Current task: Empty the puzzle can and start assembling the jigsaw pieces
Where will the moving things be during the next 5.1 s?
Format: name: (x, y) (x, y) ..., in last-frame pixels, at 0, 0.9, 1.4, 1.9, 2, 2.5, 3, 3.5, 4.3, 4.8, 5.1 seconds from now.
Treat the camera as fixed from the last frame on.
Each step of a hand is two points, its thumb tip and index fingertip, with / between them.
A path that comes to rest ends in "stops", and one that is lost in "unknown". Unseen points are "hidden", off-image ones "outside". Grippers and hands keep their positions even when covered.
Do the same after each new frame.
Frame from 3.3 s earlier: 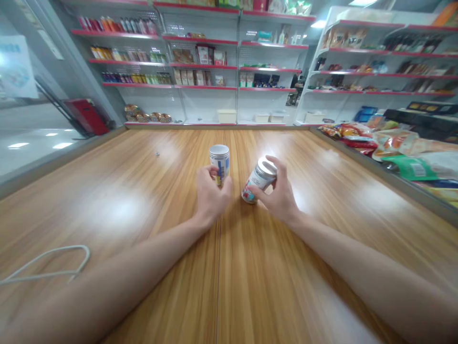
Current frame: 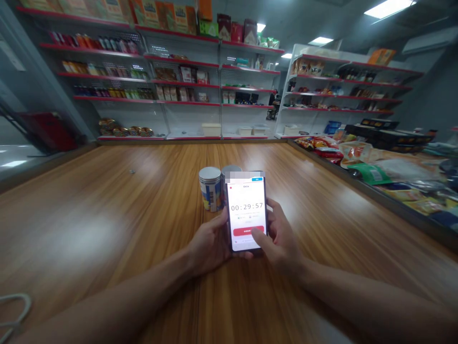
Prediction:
smartphone: (247, 212) (251, 217) (254, 217) (251, 214) (251, 214) (252, 216) (251, 214) (244, 209) (274, 178) (319, 186) (345, 191)
left hand: (229, 206)/(254, 210) (238, 214)/(257, 212) (242, 218)/(259, 216) (238, 213)/(254, 209) (238, 212)/(254, 210) (240, 217)/(254, 212) (247, 233)/(253, 212) (232, 210)/(246, 202) (245, 221)/(252, 209) (211, 202)/(198, 193) (217, 200)/(201, 181)
right hand: (252, 230)/(259, 199) (258, 222)/(276, 178) (263, 221)/(261, 184) (253, 228)/(278, 179) (253, 228)/(279, 179) (259, 209)/(275, 178) (265, 214)/(272, 182) (238, 244)/(258, 195) (260, 203)/(288, 173) unknown

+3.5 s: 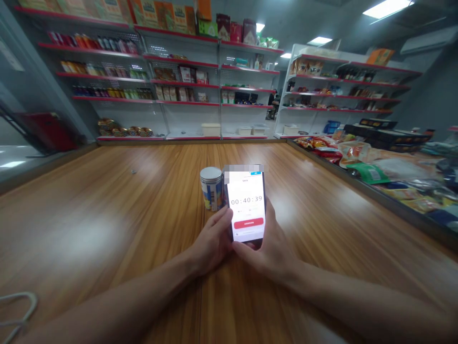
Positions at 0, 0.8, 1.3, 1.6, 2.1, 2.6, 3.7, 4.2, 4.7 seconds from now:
blue puzzle can: (212, 193) (212, 193) (212, 193) (211, 192) (227, 198) (216, 196) (232, 210) (239, 211) (241, 211)
white puzzle can with silver lid: (231, 187) (231, 187) (231, 187) (231, 187) (245, 189) (287, 177) stops
smartphone: (247, 206) (274, 178) (317, 185) (342, 189) (383, 196) stops
silver can lid: (211, 174) (211, 174) (211, 174) (211, 173) (227, 181) (207, 176) (210, 209) (205, 199) (205, 210)
left hand: (233, 209)/(247, 202) (246, 220)/(252, 208) (212, 201)/(200, 193) (218, 200)/(202, 181) (235, 212)/(231, 195) (228, 201)/(221, 195) (213, 192)/(214, 213) (214, 193)/(216, 197) (205, 201)/(210, 201)
right hand: (239, 242)/(259, 194) (260, 203)/(288, 172) unknown

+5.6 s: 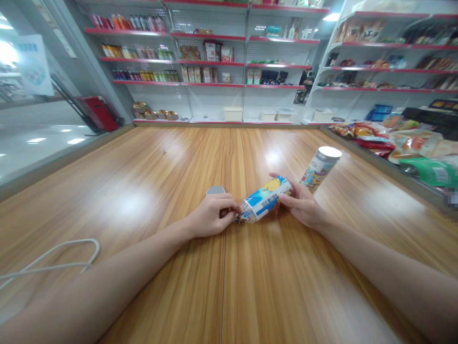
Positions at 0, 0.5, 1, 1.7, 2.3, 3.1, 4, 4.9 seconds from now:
pile of jigsaw pieces: (241, 218) (238, 227) (238, 230) stops
left hand: (234, 213)/(240, 217) (234, 212)/(239, 217) (234, 211)/(240, 215) (234, 214)/(242, 216) (235, 213)/(243, 216) (235, 217)/(242, 218) (245, 240)/(260, 213) (243, 212)/(249, 208)
right hand: (279, 197)/(272, 175) (279, 195)/(272, 174) (279, 195)/(272, 174) (280, 194)/(273, 174) (282, 192)/(274, 172) (281, 190)/(274, 172) (285, 188)/(278, 169) (288, 198)/(275, 173)

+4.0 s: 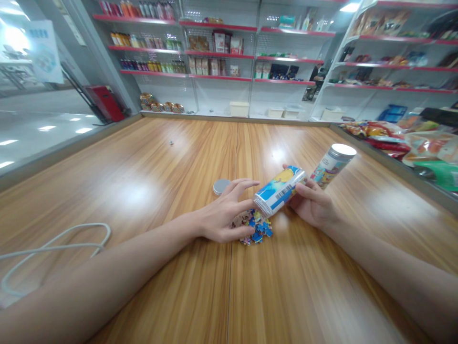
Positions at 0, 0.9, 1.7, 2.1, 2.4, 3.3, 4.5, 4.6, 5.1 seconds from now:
blue puzzle can: (279, 190) (272, 190) (242, 157) (270, 187) (268, 186) (269, 186) stops
left hand: (252, 234)/(268, 208) (252, 206)/(257, 202) (222, 161)/(240, 168) (252, 199)/(255, 187) (250, 196)/(253, 179) (251, 197)/(255, 178) (248, 194)/(254, 179) (247, 191)/(251, 172) (250, 195)/(256, 178)
right hand: (295, 184)/(287, 165) (298, 194)/(284, 169) (298, 189)/(276, 177) (289, 194)/(277, 189) (282, 203)/(275, 186) (278, 208)/(279, 177) (282, 207)/(279, 179) (284, 204)/(281, 177) (281, 205)/(282, 176)

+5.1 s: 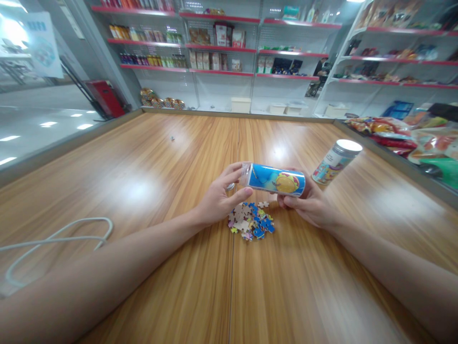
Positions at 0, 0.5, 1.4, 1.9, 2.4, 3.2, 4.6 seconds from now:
blue puzzle can: (274, 181) (273, 183) (272, 191) (270, 192) (269, 192) (265, 194) (268, 188)
left hand: (252, 191)/(259, 174) (235, 172)/(252, 170) (246, 184)/(249, 182) (246, 182)/(245, 182) (244, 181)/(245, 182) (248, 183)/(248, 186) (250, 189)/(257, 190)
right hand: (284, 201)/(285, 172) (285, 204)/(285, 173) (282, 213)/(282, 181) (279, 218)/(280, 184) (279, 218)/(281, 184) (277, 218)/(279, 184) (281, 199)/(279, 180)

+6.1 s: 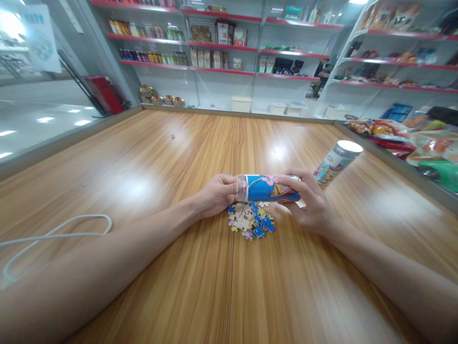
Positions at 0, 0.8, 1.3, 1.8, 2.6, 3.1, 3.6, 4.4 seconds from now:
blue puzzle can: (268, 188) (275, 188) (275, 195) (271, 195) (281, 197) (274, 206) (273, 199) (274, 206)
left hand: (248, 186)/(254, 190) (245, 176)/(255, 174) (247, 181)/(254, 183) (264, 211)/(262, 179) (260, 204)/(259, 197) (263, 218)/(262, 218) (255, 200)/(258, 207) (260, 212)/(256, 212)
right hand: (283, 198)/(279, 180) (286, 203)/(281, 183) (289, 210)/(278, 191) (272, 209)/(277, 185) (272, 209)/(276, 189) (263, 219)/(265, 196) (265, 212)/(270, 187) (267, 220)/(269, 194)

